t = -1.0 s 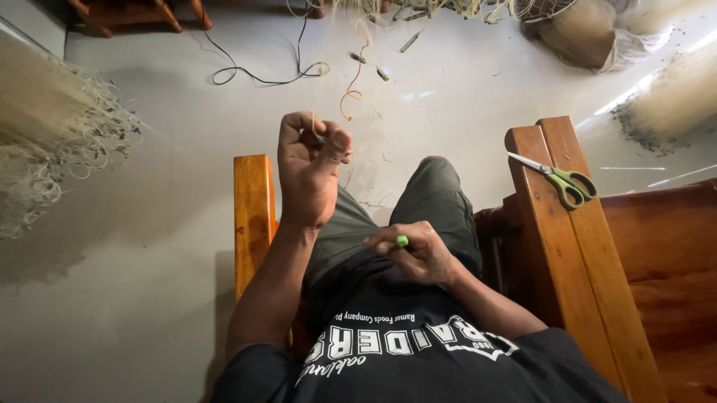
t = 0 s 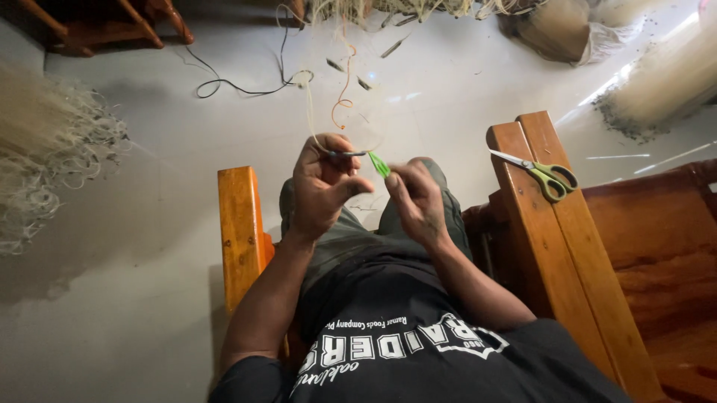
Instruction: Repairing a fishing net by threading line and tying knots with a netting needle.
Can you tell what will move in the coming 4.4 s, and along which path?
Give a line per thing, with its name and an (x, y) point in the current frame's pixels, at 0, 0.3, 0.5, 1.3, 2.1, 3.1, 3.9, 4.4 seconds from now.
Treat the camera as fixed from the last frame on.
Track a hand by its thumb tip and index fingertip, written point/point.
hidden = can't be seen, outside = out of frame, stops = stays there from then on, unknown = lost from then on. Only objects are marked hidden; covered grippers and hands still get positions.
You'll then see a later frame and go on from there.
green netting needle: (381, 167) (404, 136) (420, 140) (376, 189) (412, 171) (395, 228) (396, 217) (408, 213)
fishing net line with metal sinkers: (347, 153) (366, 162) (373, 157) (327, 148) (330, 146) (304, 139) (309, 129) (336, 144)
left hand: (377, 186)/(347, 150) (384, 209)/(371, 152) (392, 211)/(373, 147) (365, 168)/(325, 144) (337, 150)/(330, 146) (317, 142)/(309, 137) (321, 134)/(316, 126) (343, 148)/(335, 138)
right hand: (389, 176)/(383, 171) (395, 153)/(416, 122) (407, 142)/(410, 120) (381, 201)/(369, 192) (426, 174)/(415, 156) (369, 234)/(360, 221) (376, 219)/(364, 216) (364, 212)/(353, 198)

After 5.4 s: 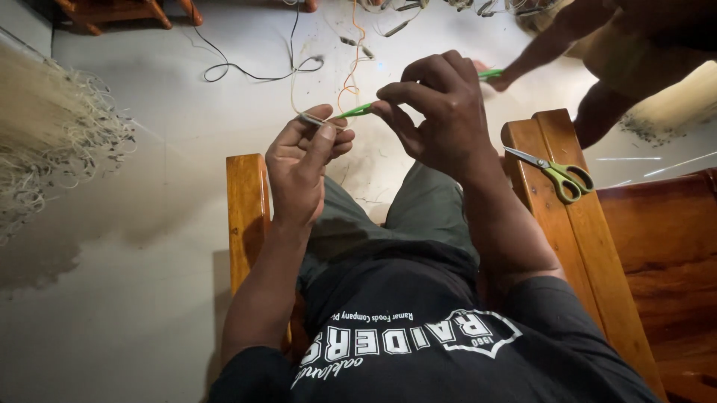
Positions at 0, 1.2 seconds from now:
green netting needle: (419, 95) (398, 162)
right hand: (370, 103)/(383, 99) (385, 173)/(379, 151)

